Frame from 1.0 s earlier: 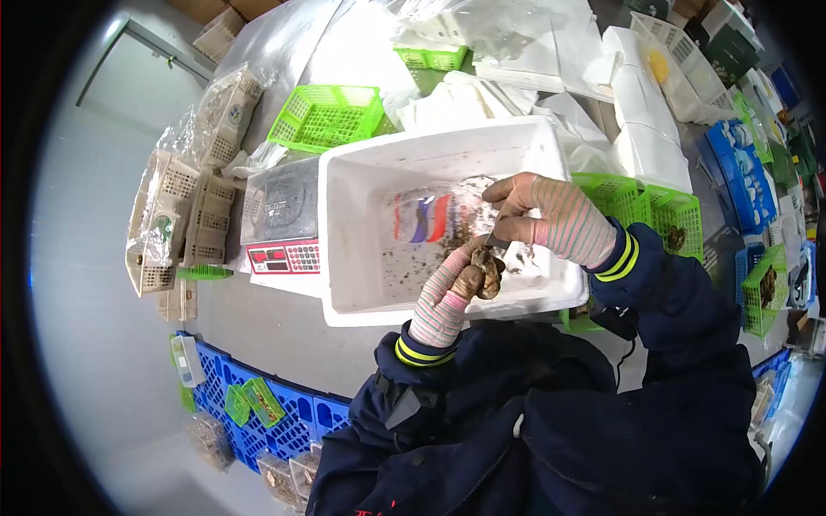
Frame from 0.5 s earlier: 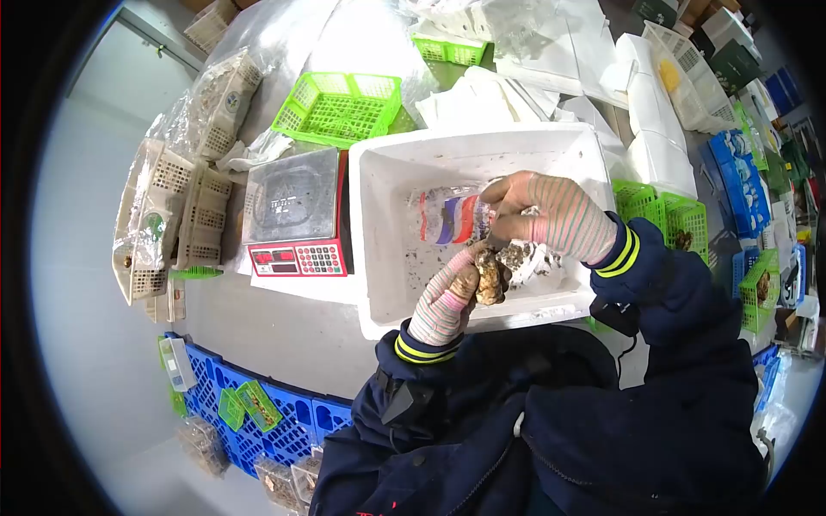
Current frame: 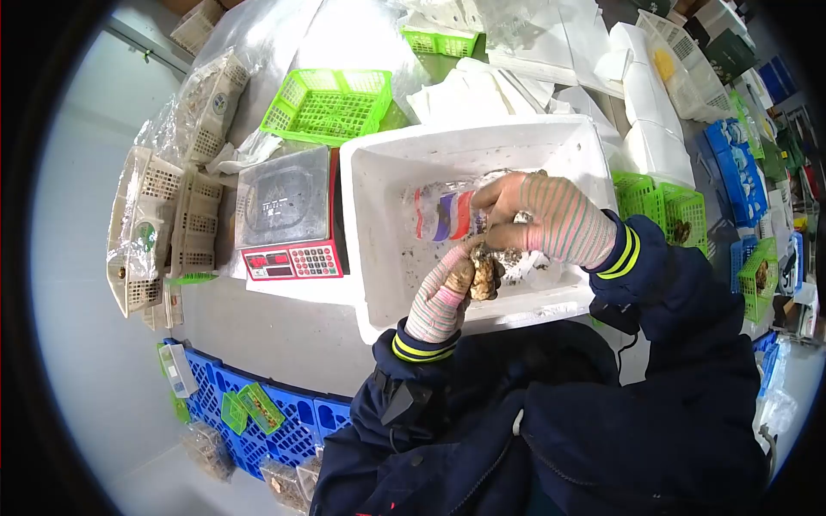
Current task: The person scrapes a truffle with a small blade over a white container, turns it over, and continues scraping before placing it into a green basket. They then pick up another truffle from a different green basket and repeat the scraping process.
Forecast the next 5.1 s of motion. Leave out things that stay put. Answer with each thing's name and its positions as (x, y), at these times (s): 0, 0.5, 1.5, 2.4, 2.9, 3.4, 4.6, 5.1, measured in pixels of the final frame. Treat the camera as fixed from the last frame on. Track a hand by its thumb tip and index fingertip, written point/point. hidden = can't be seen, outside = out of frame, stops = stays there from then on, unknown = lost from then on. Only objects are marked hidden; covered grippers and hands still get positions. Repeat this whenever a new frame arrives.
brown truffle: (483, 275) (482, 273) (482, 263) (479, 270) (473, 264) (478, 263) (494, 263) (502, 265)
small metal blade: (485, 245) (488, 246) (498, 250) (491, 255) (493, 238) (498, 227) (510, 254) (520, 256)
left hand: (460, 266)/(480, 239) (459, 264)/(486, 240) (501, 276)/(489, 238) (503, 279)/(492, 245) (505, 269)/(481, 232) (503, 270)/(484, 237) (519, 268)/(503, 238) (529, 273)/(513, 240)
right hand: (494, 248)/(496, 235) (496, 236)/(500, 224) (512, 243)/(513, 227) (504, 250)/(507, 238) (500, 240)/(500, 227) (501, 231)/(505, 222) (512, 237)/(520, 227) (524, 248)/(530, 233)

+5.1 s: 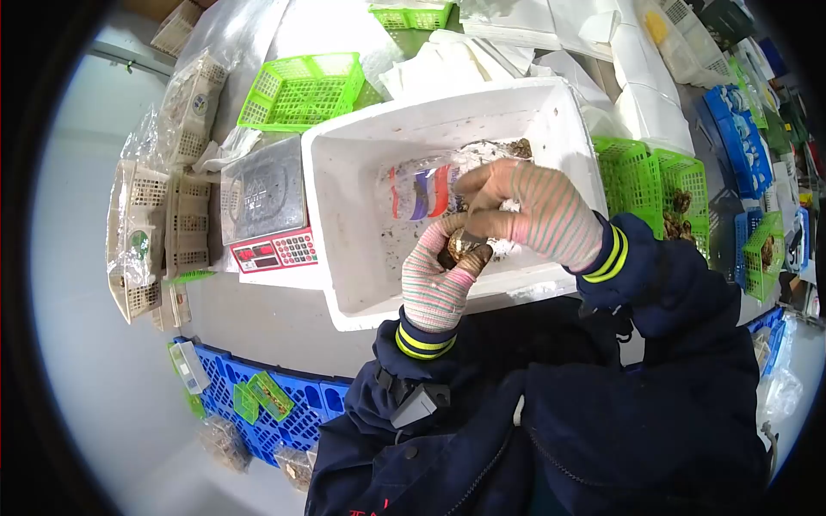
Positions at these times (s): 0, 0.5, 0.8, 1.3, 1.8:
small metal blade: (472, 237) (485, 215) (485, 232) (485, 237) (489, 224)
right hand: (475, 229)/(485, 211) (489, 205)/(494, 199) (491, 223)/(501, 211) (489, 233)/(498, 216) (492, 223)/(498, 210)

